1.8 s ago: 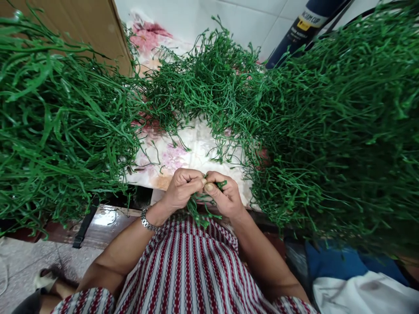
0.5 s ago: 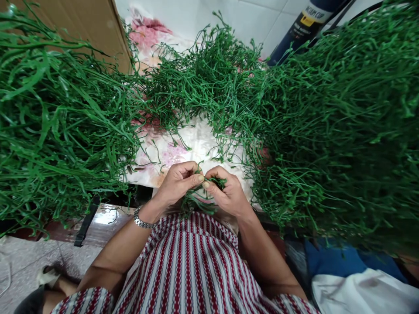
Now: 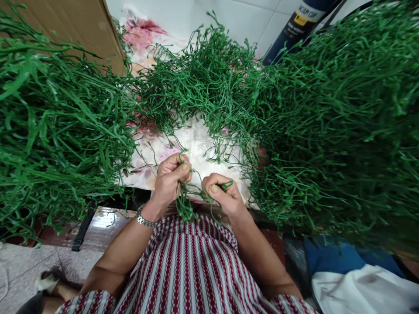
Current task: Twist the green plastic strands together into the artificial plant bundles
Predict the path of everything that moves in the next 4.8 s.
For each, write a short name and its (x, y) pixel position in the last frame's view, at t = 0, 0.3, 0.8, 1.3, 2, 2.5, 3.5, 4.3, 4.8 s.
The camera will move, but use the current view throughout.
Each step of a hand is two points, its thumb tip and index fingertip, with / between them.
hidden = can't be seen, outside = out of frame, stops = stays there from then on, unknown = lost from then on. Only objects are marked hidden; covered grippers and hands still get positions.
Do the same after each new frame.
branched green plastic sprig: (183, 199) (192, 192) (193, 192) (190, 185) (191, 191) (189, 198) (191, 195) (193, 191) (194, 195)
small bunch of green plastic strands: (224, 186) (258, 168) (214, 184) (240, 180) (219, 184) (216, 189) (222, 182) (215, 188) (218, 191)
left hand: (193, 167)/(189, 172) (202, 174)/(191, 181) (201, 170)/(196, 178) (202, 157)/(193, 167) (204, 173)/(204, 164) (204, 189)/(200, 190) (203, 185)/(199, 184) (203, 182)/(200, 188) (205, 180)/(194, 190)
right hand: (215, 183)/(213, 192) (245, 159)/(241, 161) (201, 180)/(204, 186) (225, 175)/(221, 179) (204, 182)/(202, 179) (206, 188)/(202, 189) (212, 180)/(211, 187) (210, 187)/(206, 187) (204, 186)/(210, 196)

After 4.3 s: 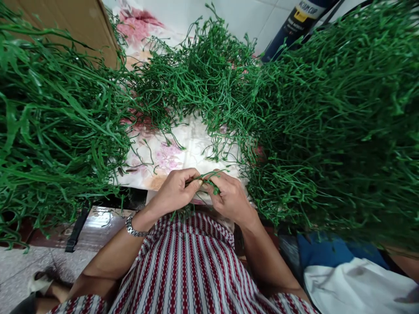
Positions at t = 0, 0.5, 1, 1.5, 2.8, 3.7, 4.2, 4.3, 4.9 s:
branched green plastic sprig: (191, 190) (192, 195) (188, 200) (192, 191) (190, 201) (195, 187) (193, 191) (191, 193) (194, 201)
small bunch of green plastic strands: (213, 187) (216, 191) (237, 183) (213, 183) (216, 199) (216, 180) (215, 186) (213, 188) (223, 200)
left hand: (201, 182)/(198, 187) (203, 179)/(192, 190) (198, 182)/(195, 189) (204, 170)/(204, 173) (205, 205)/(190, 206) (202, 173)/(205, 174) (199, 167)/(200, 174) (200, 166)/(198, 177) (200, 165)/(195, 180)
right hand: (208, 186)/(204, 186) (202, 185)/(208, 196) (224, 187)/(220, 190) (195, 185)/(198, 184) (200, 208)/(206, 211) (198, 181)/(200, 179) (199, 185)/(199, 188) (199, 188)/(198, 192) (204, 207)/(204, 210)

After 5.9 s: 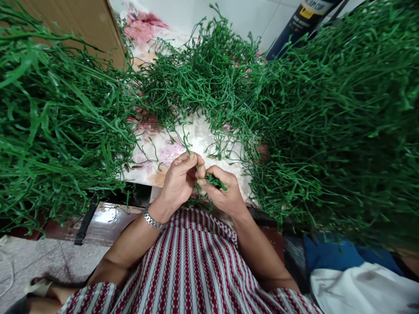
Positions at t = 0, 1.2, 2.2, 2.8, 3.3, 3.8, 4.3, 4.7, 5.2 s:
branched green plastic sprig: (196, 187) (200, 183) (196, 183) (198, 181) (204, 184) (202, 175) (200, 183) (201, 184) (185, 201)
small bunch of green plastic strands: (217, 182) (214, 196) hidden hidden hidden hidden hidden hidden hidden
left hand: (201, 154)/(202, 164) (205, 147)/(201, 158) (200, 150)/(203, 158) (219, 152)/(223, 160) (204, 183)/(208, 184) (196, 175)/(196, 182) (203, 183)/(211, 178) (201, 187)/(198, 196) (200, 189)/(199, 191)
right hand: (198, 181)/(202, 182) (202, 196)/(205, 205) (287, 184)/(294, 170) (194, 185)/(198, 193) (213, 161)/(218, 168) (207, 178)/(203, 167) (207, 186)/(203, 185) (203, 191)/(209, 193) (213, 197)/(206, 205)

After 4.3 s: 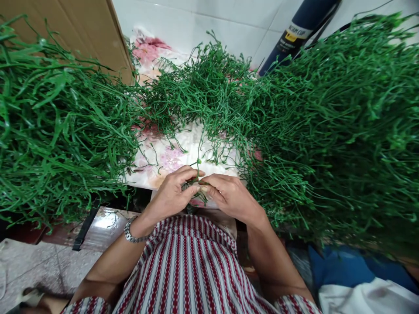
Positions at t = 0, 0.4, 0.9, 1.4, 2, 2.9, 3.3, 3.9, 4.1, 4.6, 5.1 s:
branched green plastic sprig: (196, 185) (197, 186) (181, 200) (188, 190) (193, 192) (190, 196) (187, 195) (191, 185) (193, 183) (191, 187) (190, 183)
small bunch of green plastic strands: hidden hidden hidden (202, 189) (207, 188) (211, 200) (210, 202) (244, 192) (222, 195) (208, 195) (205, 195)
left hand: (199, 185)/(206, 180) (197, 189)/(194, 197) (195, 189)/(194, 192) (200, 174)/(199, 175) (197, 185)/(190, 190) (200, 194)/(185, 205) (196, 191)/(191, 205) (200, 181)/(192, 192) (202, 180)/(193, 192) (198, 179)/(188, 193) (197, 176)/(190, 189)
right hand: (202, 187)/(198, 187) (199, 193)/(205, 196) (206, 196)/(200, 205) (187, 193)/(191, 187) (193, 195)/(200, 195) (198, 200)/(211, 208) (201, 195)/(205, 206) (235, 185)/(225, 192) (210, 186)/(200, 181) (197, 189)/(201, 198) (199, 189)/(201, 197)

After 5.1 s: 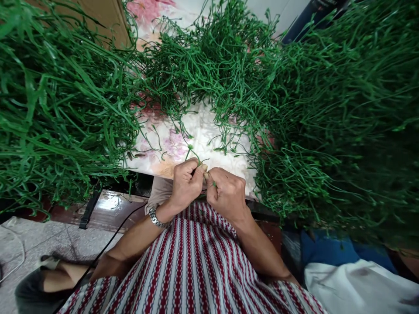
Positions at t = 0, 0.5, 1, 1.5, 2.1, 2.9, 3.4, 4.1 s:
branched green plastic sprig: (198, 171) (196, 178) (197, 177) (201, 183) (199, 177) (202, 184) (200, 189) (202, 189)
small bunch of green plastic strands: (213, 184) (241, 189) (218, 181) (225, 178) (226, 183) (222, 186) (213, 189) (220, 175)
left hand: (206, 164)/(198, 178) (205, 156)/(203, 166) (207, 154)/(211, 152) (209, 177)/(209, 169) (201, 164)/(197, 162) (201, 178)/(208, 180) (195, 186)/(191, 196) (205, 178)/(202, 187)
right hand: (207, 178)/(209, 187) (228, 177)/(222, 182) (204, 179)/(207, 185) (206, 176)/(211, 186) (209, 181)/(208, 173) (213, 183)/(208, 180) (210, 189)/(208, 191) (209, 172)/(208, 176)

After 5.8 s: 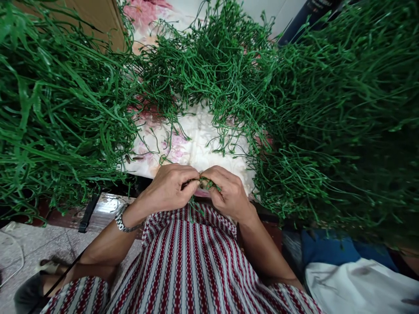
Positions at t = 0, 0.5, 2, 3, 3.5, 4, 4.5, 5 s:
small bunch of green plastic strands: (211, 184) (210, 187) (214, 179) (209, 184) (211, 184) (212, 186) (214, 186) (221, 180)
left hand: (196, 180)/(195, 187) (194, 181)/(193, 188) (206, 170)/(202, 175) (192, 179)/(198, 184) (195, 179)/(197, 185) (194, 182)/(196, 187) (199, 184)/(192, 194) (204, 181)/(200, 190)
right hand: (209, 184)/(199, 183) (214, 189)/(202, 187) (200, 181)/(203, 178) (203, 185)/(200, 182) (201, 185)/(200, 186) (207, 185)/(202, 184) (205, 186)/(206, 190) (210, 175)/(208, 181)

